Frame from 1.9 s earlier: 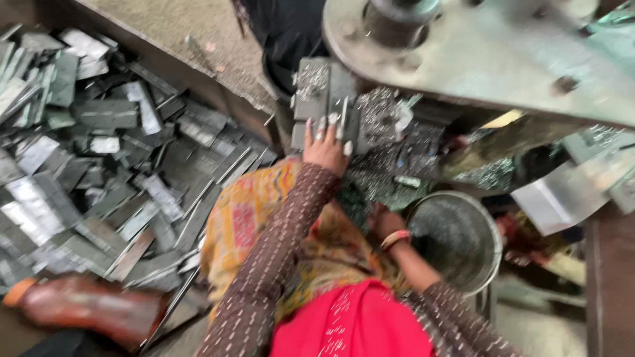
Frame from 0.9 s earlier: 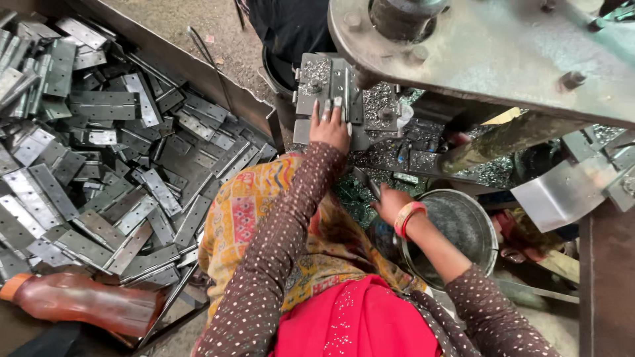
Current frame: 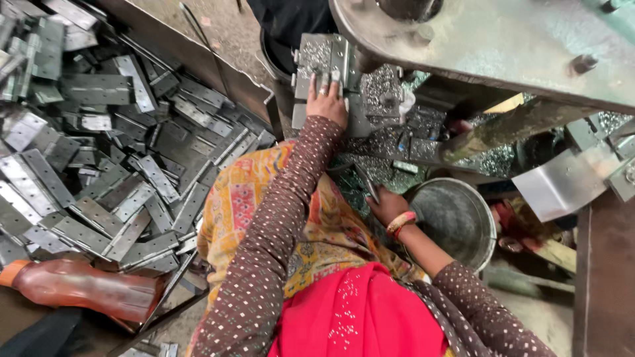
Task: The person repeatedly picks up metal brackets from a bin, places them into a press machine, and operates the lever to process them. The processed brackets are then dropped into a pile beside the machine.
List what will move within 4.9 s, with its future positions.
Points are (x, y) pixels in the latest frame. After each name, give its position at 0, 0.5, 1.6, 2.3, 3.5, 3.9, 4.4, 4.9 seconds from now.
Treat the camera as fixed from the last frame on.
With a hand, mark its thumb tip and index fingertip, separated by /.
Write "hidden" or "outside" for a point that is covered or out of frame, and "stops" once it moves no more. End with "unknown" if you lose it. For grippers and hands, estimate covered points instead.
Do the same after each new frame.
steel hinge bracket: hidden hidden (93, 214) (146, 165) (343, 105) (342, 93) (345, 88) (346, 79)
metal press lever: (369, 184) (362, 188) (375, 181) (381, 178) (365, 191) (366, 193) (372, 185) (375, 184)
left hand: (343, 104)/(342, 97) (344, 106)/(342, 106) (110, 210)/(101, 210) (141, 180)/(123, 163) (342, 145)/(336, 138) (351, 124)/(339, 119) (353, 125)/(341, 123) (343, 126)/(346, 115)
right hand: (367, 204)/(373, 196) (366, 205)/(376, 196) (372, 198)/(390, 192) (374, 192)/(389, 181) (366, 208)/(376, 201) (367, 207)/(377, 199) (370, 203)/(384, 196) (370, 203)/(386, 196)

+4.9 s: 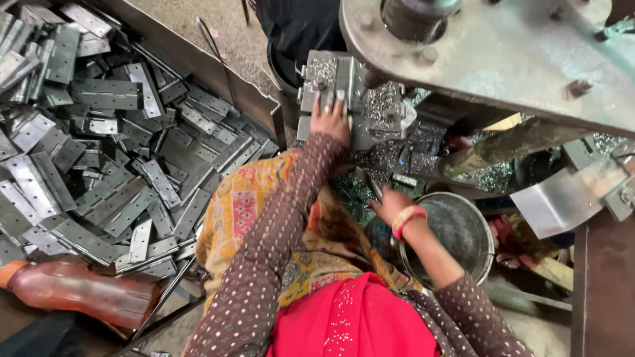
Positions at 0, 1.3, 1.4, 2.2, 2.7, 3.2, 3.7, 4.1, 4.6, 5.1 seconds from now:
steel hinge bracket: (347, 82) (346, 81) (346, 95) (338, 112) (345, 109) (342, 111) (344, 99) (345, 83) (345, 75) (347, 82)
left hand: (343, 129)/(346, 118) (348, 122)/(355, 111) (344, 151)/(341, 140) (343, 135)/(342, 126) (352, 138)/(341, 130) (345, 141)/(335, 135) (345, 138)/(337, 135) (351, 124)/(343, 126) (346, 117)/(341, 114) (310, 134)/(308, 117)
right hand: (369, 206)/(385, 200) (370, 196)/(383, 191) (374, 180)/(389, 172) (388, 177)/(401, 168) (381, 182)/(392, 177) (363, 213)/(380, 198) (366, 214)/(376, 206) (367, 210)/(376, 202) (370, 202)/(385, 197) (374, 206)/(388, 202)

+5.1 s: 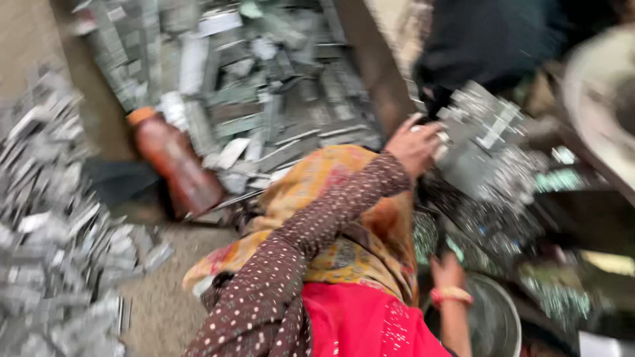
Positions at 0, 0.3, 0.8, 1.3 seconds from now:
steel hinge bracket: hidden (233, 73) (249, 74) (455, 144)
metal press lever: (440, 245) (453, 252) (451, 248) (445, 233)
left hand: (431, 156)/(442, 141) (237, 79)/(223, 75) (247, 90)/(241, 86) (445, 189)/(432, 166)
right hand: (429, 253)/(444, 258) (439, 259)/(457, 263) (437, 256)/(452, 258) (434, 245)/(451, 249)

